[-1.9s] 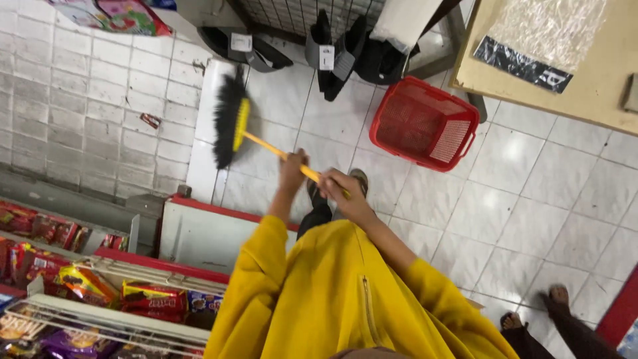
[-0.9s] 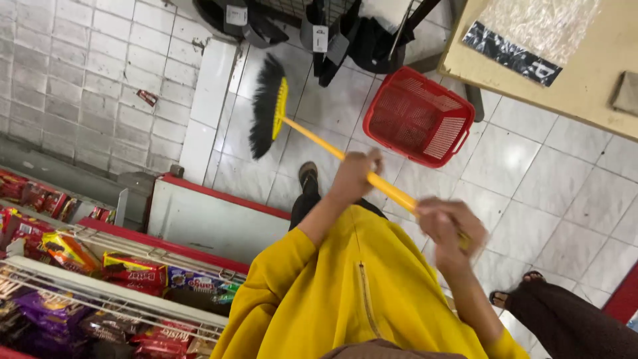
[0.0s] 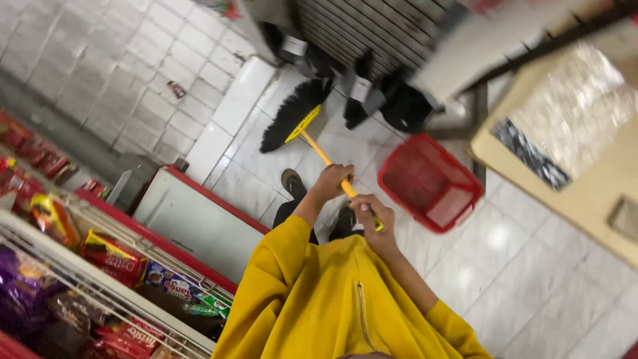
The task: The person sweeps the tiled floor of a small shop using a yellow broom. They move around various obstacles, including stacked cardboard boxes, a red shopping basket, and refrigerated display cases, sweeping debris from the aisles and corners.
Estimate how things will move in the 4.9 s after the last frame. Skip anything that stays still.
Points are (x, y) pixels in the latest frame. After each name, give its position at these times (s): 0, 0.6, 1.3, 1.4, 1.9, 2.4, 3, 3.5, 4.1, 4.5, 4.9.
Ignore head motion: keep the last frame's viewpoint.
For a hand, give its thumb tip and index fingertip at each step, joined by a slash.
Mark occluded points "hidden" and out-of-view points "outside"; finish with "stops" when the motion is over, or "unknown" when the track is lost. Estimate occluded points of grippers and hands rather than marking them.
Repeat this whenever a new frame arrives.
yellow broom with black bristles: (314, 146) (188, 107) (165, 74) (154, 69) (123, 21) (90, 24) outside outside outside outside outside
left hand: (354, 180)/(348, 178) (258, 125)/(253, 123) (238, 95)/(235, 89) (229, 95)/(226, 88) (201, 58)/(199, 49) (174, 54)/(174, 44) (52, 34)/(45, 27) outside outside outside outside
right hand: (363, 204)/(351, 206) (194, 124)/(183, 131) (190, 57)/(182, 62) (179, 58)/(173, 64) (153, 16)/(149, 22) outside outside outside outside outside outside

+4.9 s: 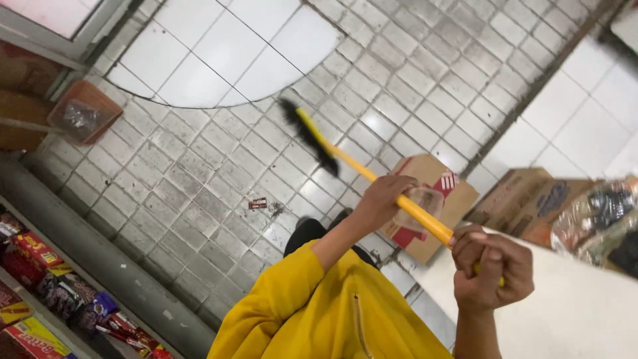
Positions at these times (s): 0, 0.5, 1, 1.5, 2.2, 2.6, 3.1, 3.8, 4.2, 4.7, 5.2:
yellow broom with black bristles: (357, 167) (311, 116) (199, 111) (160, 117) (138, 135) (84, 121) outside outside outside outside outside
small red snack wrapper: (257, 203) (257, 203) (257, 203) (257, 203) (154, 156) outside outside hidden hidden hidden hidden
left hand: (408, 194)/(416, 186) (352, 141)/(350, 135) (248, 109)/(246, 112) (204, 77)/(206, 81) (159, 118)/(154, 114) (138, 146)/(120, 133) outside outside outside outside outside
right hand: (490, 248)/(472, 235) (348, 132)/(334, 131) (223, 82)/(214, 95) outside/(163, 3) (85, 87)/(76, 102) (83, 103)/(62, 116) outside outside outside outside outside

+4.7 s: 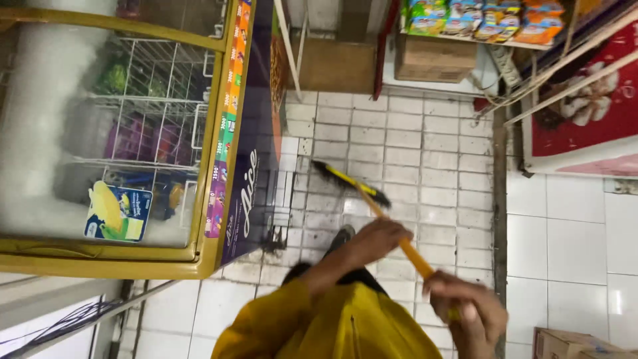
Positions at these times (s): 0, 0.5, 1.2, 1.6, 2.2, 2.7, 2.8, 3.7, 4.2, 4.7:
yellow broom with black bristles: (376, 209) (365, 66) (351, 63) (366, 87) (362, 83) (382, 95) (378, 81) (379, 87) (387, 105) (373, 96)
left hand: (402, 241)/(410, 233) (390, 119)/(396, 110) (374, 126)/(373, 114) (406, 150)/(395, 143) (379, 136)/(383, 129) (427, 157)/(427, 146) (417, 144)/(418, 133) (420, 151)/(418, 137) (439, 165)/(435, 152) (410, 148)/(406, 133)
right hand: (459, 303)/(435, 285) (409, 130)/(401, 132) (373, 120)/(370, 107) (409, 152)/(411, 140) (389, 144)/(392, 136) (446, 168)/(445, 157) (434, 152)/(435, 142) (435, 154)/(433, 142) (459, 160)/(455, 158) (432, 134)/(423, 120)

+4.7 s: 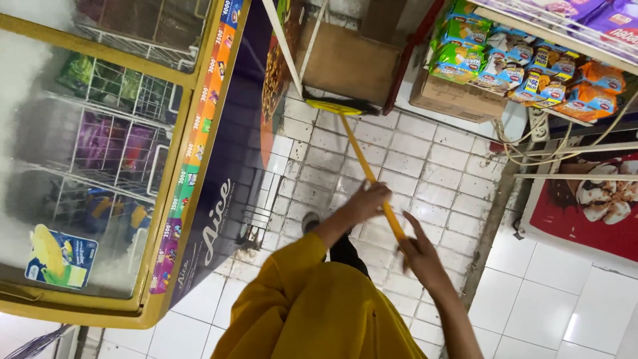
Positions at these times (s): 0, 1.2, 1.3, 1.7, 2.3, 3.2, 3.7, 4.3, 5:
yellow broom with black bristles: (360, 156) (347, 153) (351, 161) (352, 183) (330, 179) (327, 212) (316, 277) (338, 226) (301, 310)
left hand: (390, 212)/(390, 195) (384, 203)/(374, 191) (389, 209)/(378, 198) (394, 228)/(380, 223) (367, 217)/(355, 214) (363, 232)/(355, 230) (378, 288)/(364, 285) (373, 251)/(366, 245) (370, 321)/(360, 317)
right hand: (401, 242)/(399, 215) (368, 232)/(366, 243) (371, 238)/(372, 252) (379, 271)/(377, 286) (344, 249)/(348, 263) (350, 290)/(356, 302) outside (343, 313)/(343, 316) outside

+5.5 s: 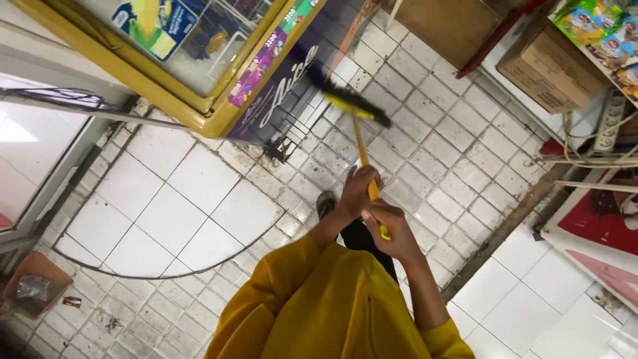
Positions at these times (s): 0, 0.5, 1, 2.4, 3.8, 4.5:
yellow broom with black bristles: (360, 144) (337, 202) (351, 220) (216, 263) (89, 288) outside
left hand: (385, 185)/(376, 185) (394, 233)/(382, 232) (383, 241)/(371, 242) (296, 270)/(301, 267) (166, 306)/(164, 298) (74, 297)/(70, 295)
right hand: (367, 210)/(373, 228) (396, 287)/(391, 294) (367, 286)/(373, 304) (278, 330)/(276, 358) outside outside

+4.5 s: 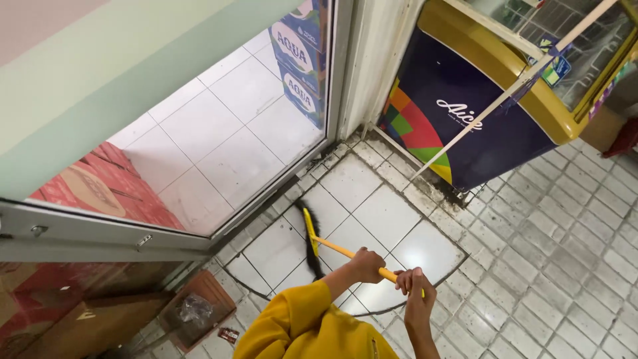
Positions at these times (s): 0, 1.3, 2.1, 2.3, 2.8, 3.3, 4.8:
yellow broom with black bristles: (337, 248) (275, 296) (206, 259) (194, 257) (171, 245) (174, 235) (300, 300)
metal-framed glass door: (169, 110) (169, 110) (214, 93) (205, 94) (210, 78) (220, 75) (141, 108)
left hand: (385, 276)/(375, 276) (266, 262)/(273, 242) outside outside outside outside outside
right hand: (420, 269)/(410, 292) (323, 337)/(306, 350) (217, 256)/(225, 272) (199, 254)/(211, 271) (162, 231)/(178, 244) (170, 217)/(180, 232) (393, 323)/(375, 351)

